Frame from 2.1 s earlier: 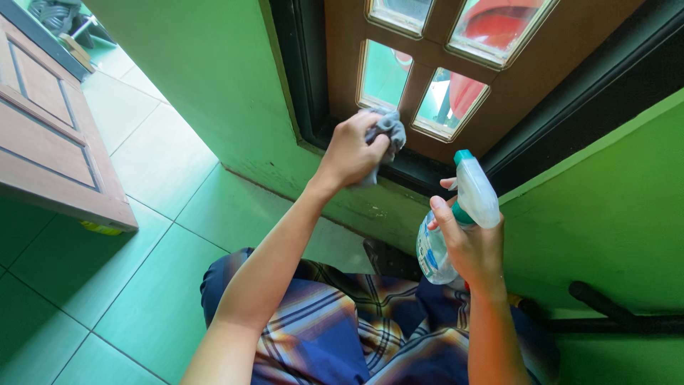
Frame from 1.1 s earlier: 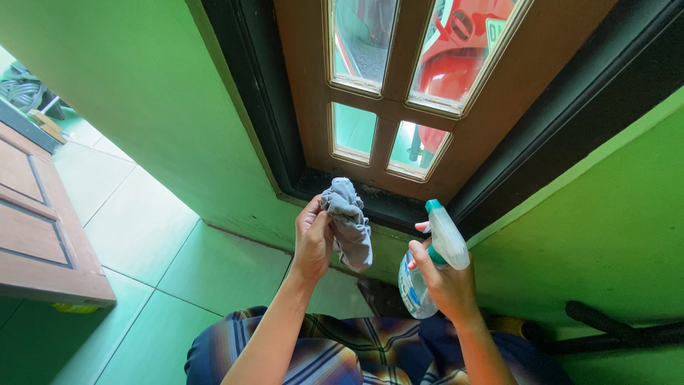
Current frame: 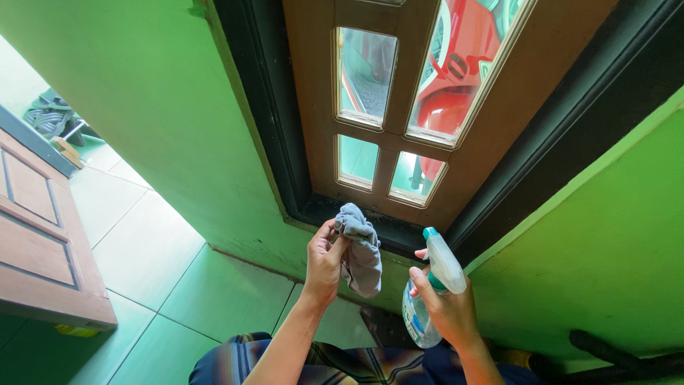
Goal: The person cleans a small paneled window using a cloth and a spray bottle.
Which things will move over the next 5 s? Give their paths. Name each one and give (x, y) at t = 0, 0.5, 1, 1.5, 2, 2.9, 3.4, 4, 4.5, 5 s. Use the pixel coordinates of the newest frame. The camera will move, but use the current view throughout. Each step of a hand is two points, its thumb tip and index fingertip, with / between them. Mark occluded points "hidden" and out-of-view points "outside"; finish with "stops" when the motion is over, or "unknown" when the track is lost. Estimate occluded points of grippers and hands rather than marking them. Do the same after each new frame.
gray cleaning cloth: (359, 247) (334, 228) (220, 230) (209, 239) (275, 229) (354, 109) (365, 102) (360, 68) (342, 72) (357, 68)
clear spray bottle with teal nozzle: (432, 289) (419, 288) (285, 260) (265, 260) (354, 263) (431, 272) (446, 268) (458, 262) (451, 274) (452, 275)
left hand: (348, 229)/(352, 220) (305, 216)/(309, 203) (182, 229)/(180, 216) (168, 234)/(182, 226) (262, 217)/(254, 205) (370, 124)/(373, 91) (375, 130)/(373, 94) (380, 106)/(371, 62) (363, 99)/(373, 56) (378, 99)/(385, 62)
right hand: (414, 271)/(416, 254) (400, 269)/(404, 249) (258, 253)/(262, 230) (240, 252)/(243, 233) (329, 254)/(333, 230) (405, 256)/(409, 228) (420, 252)/(424, 225) (432, 245)/(435, 220) (428, 257)/(430, 233) (428, 260)/(430, 233)

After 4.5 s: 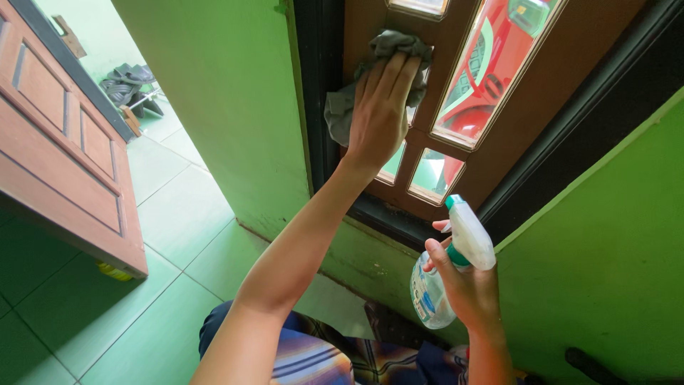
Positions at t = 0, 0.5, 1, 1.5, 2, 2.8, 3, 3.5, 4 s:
gray cleaning cloth: (385, 73) (398, 71) (425, 156) (442, 143) (442, 144) (445, 144) (440, 156) (445, 133) (342, 160)
clear spray bottle with teal nozzle: (449, 263) (449, 264) (450, 274) (459, 276) (467, 278) (481, 288) (479, 290) (472, 283) (455, 277)
left hand: (398, 99)/(413, 63) (412, 102)/(423, 69) (423, 161)/(431, 136) (447, 171)/(456, 128) (444, 168)/(444, 120) (452, 170)/(451, 121) (450, 177)/(443, 130) (460, 153)/(459, 109) (341, 164)/(324, 127)
right hand: (431, 245)/(436, 225) (430, 246)/(436, 225) (428, 255)/(436, 235) (437, 257)/(446, 237) (447, 259)/(457, 239) (460, 269)/(471, 246) (459, 267)/(467, 246) (451, 266)/(460, 245) (437, 260)/(443, 241)

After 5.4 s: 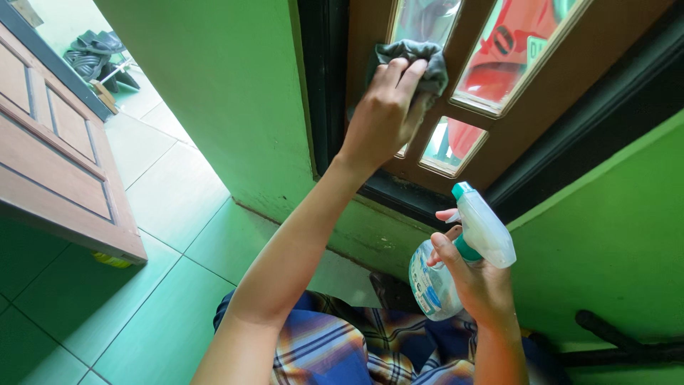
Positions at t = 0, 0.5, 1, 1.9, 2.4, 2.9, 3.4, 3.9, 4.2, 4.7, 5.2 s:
gray cleaning cloth: (408, 68) (407, 15) (396, 50) (407, 62) (402, 64) (406, 63) (409, 60) (418, 25) (414, 54) (408, 73) (412, 28)
clear spray bottle with teal nozzle: (457, 253) (481, 265) (468, 250) (483, 237) (494, 243) (498, 247) (496, 246) (495, 245) (491, 249) (484, 255) (478, 251)
left hand: (425, 99)/(424, 60) (430, 29)/outside (416, 66)/(417, 37) (418, 81)/(432, 55) (415, 87)/(421, 60) (420, 82)/(427, 54) (416, 76)/(425, 47) (428, 43)/(430, 5) (412, 72)/(424, 38) (402, 86)/(423, 58) (412, 52)/(421, 12)
right hand: (436, 238)/(440, 215) (460, 247)/(464, 224) (446, 235)/(450, 212) (457, 228)/(459, 201) (467, 233)/(468, 206) (472, 235)/(473, 209) (471, 234)/(475, 206) (472, 234)/(478, 205) (470, 235)/(473, 210) (462, 241)/(465, 218) (456, 236)/(461, 213)

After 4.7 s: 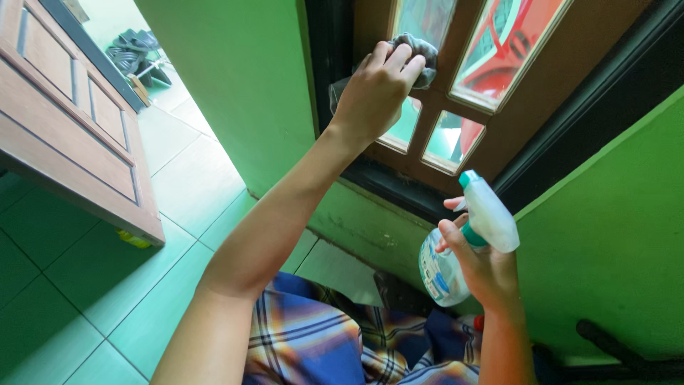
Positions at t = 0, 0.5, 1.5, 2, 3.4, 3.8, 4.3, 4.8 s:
gray cleaning cloth: (406, 62) (408, 17) (413, 10) (402, 17) (406, 61) (413, 56) (402, 54) (404, 21)
left hand: (400, 74)/(420, 48) (409, 41)/(415, 1) (417, 39)/outside (421, 45)/(439, 6) (416, 99)/(418, 61) (424, 88)/(426, 54) (415, 89)/(423, 61) (407, 49)/(424, 10)

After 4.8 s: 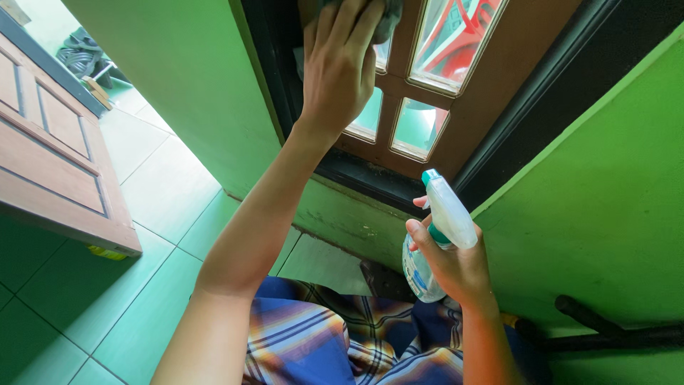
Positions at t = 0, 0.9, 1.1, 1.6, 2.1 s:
gray cleaning cloth: (361, 17) (366, 61) (342, 47) (357, 65) (359, 34)
left hand: (368, 46)/(379, 5) (388, 91)/(389, 62) (367, 63)/(372, 35) (376, 92)/(381, 60) (371, 53)/(384, 16)

